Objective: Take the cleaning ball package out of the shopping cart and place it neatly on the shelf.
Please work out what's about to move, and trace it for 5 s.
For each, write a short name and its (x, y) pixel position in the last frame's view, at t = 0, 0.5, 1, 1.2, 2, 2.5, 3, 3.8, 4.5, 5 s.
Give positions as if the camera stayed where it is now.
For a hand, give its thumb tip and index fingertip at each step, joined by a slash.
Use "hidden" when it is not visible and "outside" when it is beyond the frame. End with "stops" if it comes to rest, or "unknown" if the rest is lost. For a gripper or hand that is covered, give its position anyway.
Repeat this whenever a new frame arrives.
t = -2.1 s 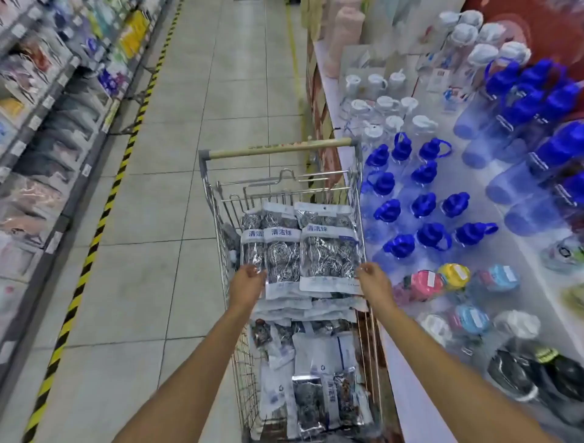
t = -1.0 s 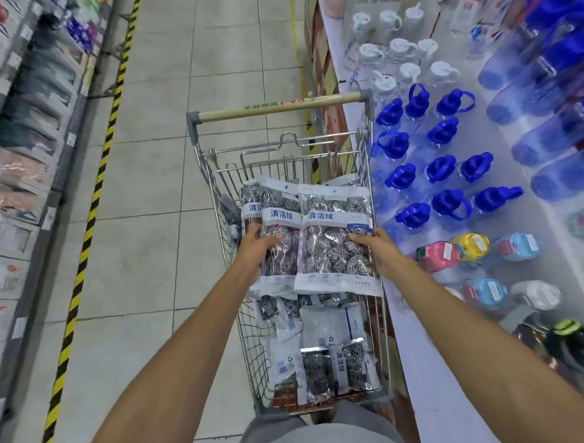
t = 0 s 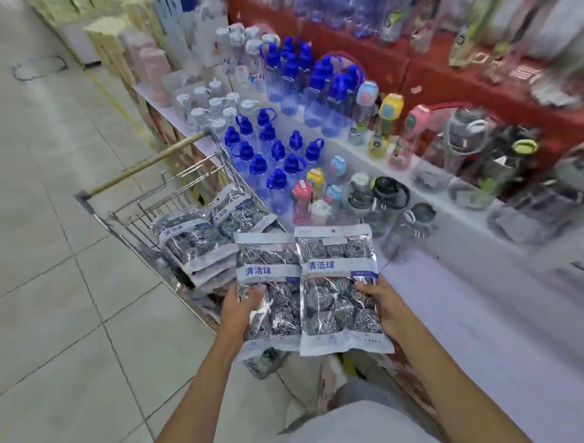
large cleaning ball package: (340, 289) (521, 397) outside outside outside outside outside outside outside hidden
large cleaning ball package: (269, 292) (408, 347) outside outside outside outside outside outside outside hidden
left hand: (267, 284)/(247, 276) (407, 341)/(367, 303) outside/(564, 429) outside outside outside outside outside outside outside
right hand: (353, 287)/(357, 272) (530, 397)/(533, 375) outside outside outside outside outside outside outside outside

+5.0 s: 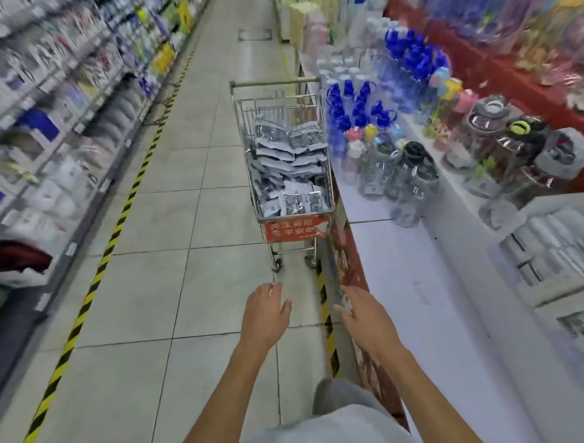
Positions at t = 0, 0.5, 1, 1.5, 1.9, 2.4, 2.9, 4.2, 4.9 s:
large cleaning ball package: (273, 137) (273, 137) (273, 137) (271, 133) (272, 141) (271, 143) (269, 140) (279, 155) (330, 252)
large cleaning ball package: (308, 138) (308, 138) (308, 138) (306, 137) (308, 147) (307, 150) (307, 149) (331, 189) (366, 339)
left hand: (288, 297)/(279, 284) (268, 208)/(260, 205) (261, 160)/(256, 161) (264, 124)/(259, 127) (267, 127)/(257, 130) (266, 132)/(259, 135) (265, 131)/(259, 131) (262, 146)/(268, 140) (308, 239)/(332, 231)
right hand: (338, 303)/(343, 285) (312, 216)/(313, 211) (302, 143)/(308, 144) (306, 118)/(313, 122) (306, 126)/(315, 131) (305, 130)/(311, 135) (299, 129)/(307, 135) (321, 166)/(327, 171) (350, 324)/(367, 332)

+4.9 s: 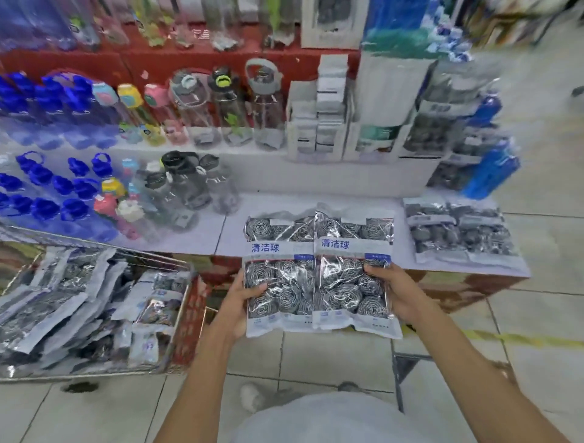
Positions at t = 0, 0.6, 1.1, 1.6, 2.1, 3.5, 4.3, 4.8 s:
large cleaning ball package: (279, 273) (433, 278) (473, 238) (470, 223) (457, 212) (443, 213) (443, 213) hidden
large cleaning ball package: (355, 269) (537, 302) (563, 253) (543, 219) (511, 207) (532, 190) hidden hidden
left hand: (270, 288)/(256, 263) (420, 293)/(402, 266) (463, 249)/(448, 234) (464, 233)/(446, 223) (454, 222)/(440, 214) (442, 210)/(421, 212) (384, 313)/(366, 322) (279, 339)/(268, 350)
right hand: (361, 272)/(363, 263) (528, 304)/(525, 294) (557, 263)/(551, 259) (539, 229)/(531, 230) (507, 217)/(502, 217) (500, 206)/(491, 204) (395, 255)/(371, 248) (303, 290)/(288, 284)

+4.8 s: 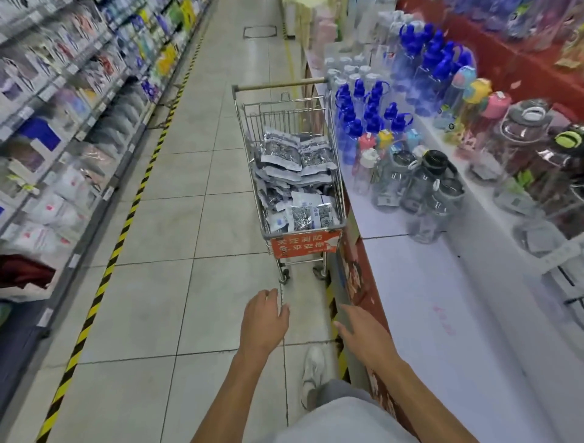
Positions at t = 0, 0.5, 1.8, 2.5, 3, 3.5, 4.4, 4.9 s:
small cleaning ball package: (311, 217) (311, 217) (311, 211) (273, 179) (262, 183) (261, 181) (262, 185) (265, 179)
left hand: (284, 303)/(276, 297) (282, 229)/(277, 226) (304, 209)/(306, 207) (270, 184)/(271, 180) (259, 187)/(258, 186) (257, 186)/(257, 184) (257, 192)/(258, 189) (258, 188)/(261, 183)
right hand: (337, 320)/(342, 305) (322, 223)/(323, 219) (332, 212)/(329, 216) (308, 182)/(316, 197) (302, 181)/(316, 199) (309, 186)/(317, 194) (305, 186)/(319, 195) (313, 195)/(318, 193)

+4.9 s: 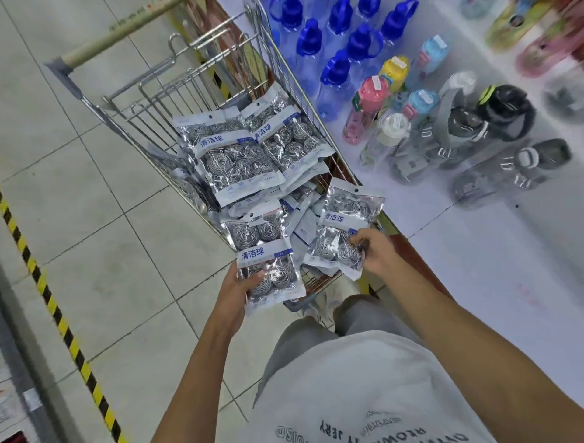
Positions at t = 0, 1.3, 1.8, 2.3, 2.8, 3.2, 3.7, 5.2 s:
small cleaning ball package: (265, 256) (488, 301) (491, 260) (483, 238) (489, 232) stops
small cleaning ball package: (344, 228) (519, 346) (504, 305) (491, 282) (500, 271) (529, 271) (522, 272) (522, 272)
left hand: (264, 279)/(257, 260) (510, 313)/(473, 270) (498, 265)/(490, 250) (483, 239)/(471, 229) (490, 234)/(472, 222) (487, 238)/(469, 220) (400, 287)/(379, 274) (299, 268)/(282, 250)
right hand: (348, 244)/(353, 236) (569, 361)/(553, 353) (542, 302)/(533, 305) (528, 276)/(530, 286) (533, 273)/(541, 282) (549, 281)/(546, 276) (479, 285)/(474, 265) (330, 238)/(332, 239)

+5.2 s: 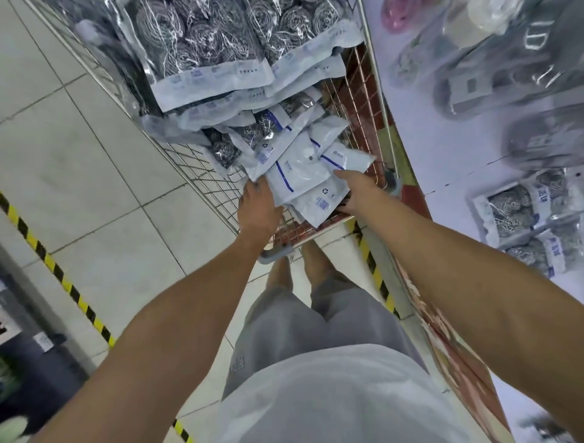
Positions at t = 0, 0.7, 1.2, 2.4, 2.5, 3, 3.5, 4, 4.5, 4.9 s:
small cleaning ball package: (294, 172) (263, 181) (255, 190) (400, 284) (423, 311) (495, 416) (546, 393) (574, 338) (563, 303) (566, 299)
small cleaning ball package: (327, 190) (309, 159) (293, 175) (459, 336) (478, 369) outside outside outside (569, 347) (572, 338)
left hand: (279, 210)/(261, 183) (261, 207)/(266, 195) (270, 197)/(270, 191) (401, 311)/(394, 294) (427, 343)/(413, 312) (488, 435)/(487, 405) (548, 408)/(543, 371) (579, 350)/(565, 323) (561, 309)/(556, 285) (558, 302)/(563, 274)
right hand: (327, 178)/(329, 178) (306, 161)/(321, 147) (291, 172)/(312, 160) (469, 349)/(478, 324) (492, 388)/(494, 355) outside outside outside (569, 352)/(568, 350) (574, 345)/(571, 347)

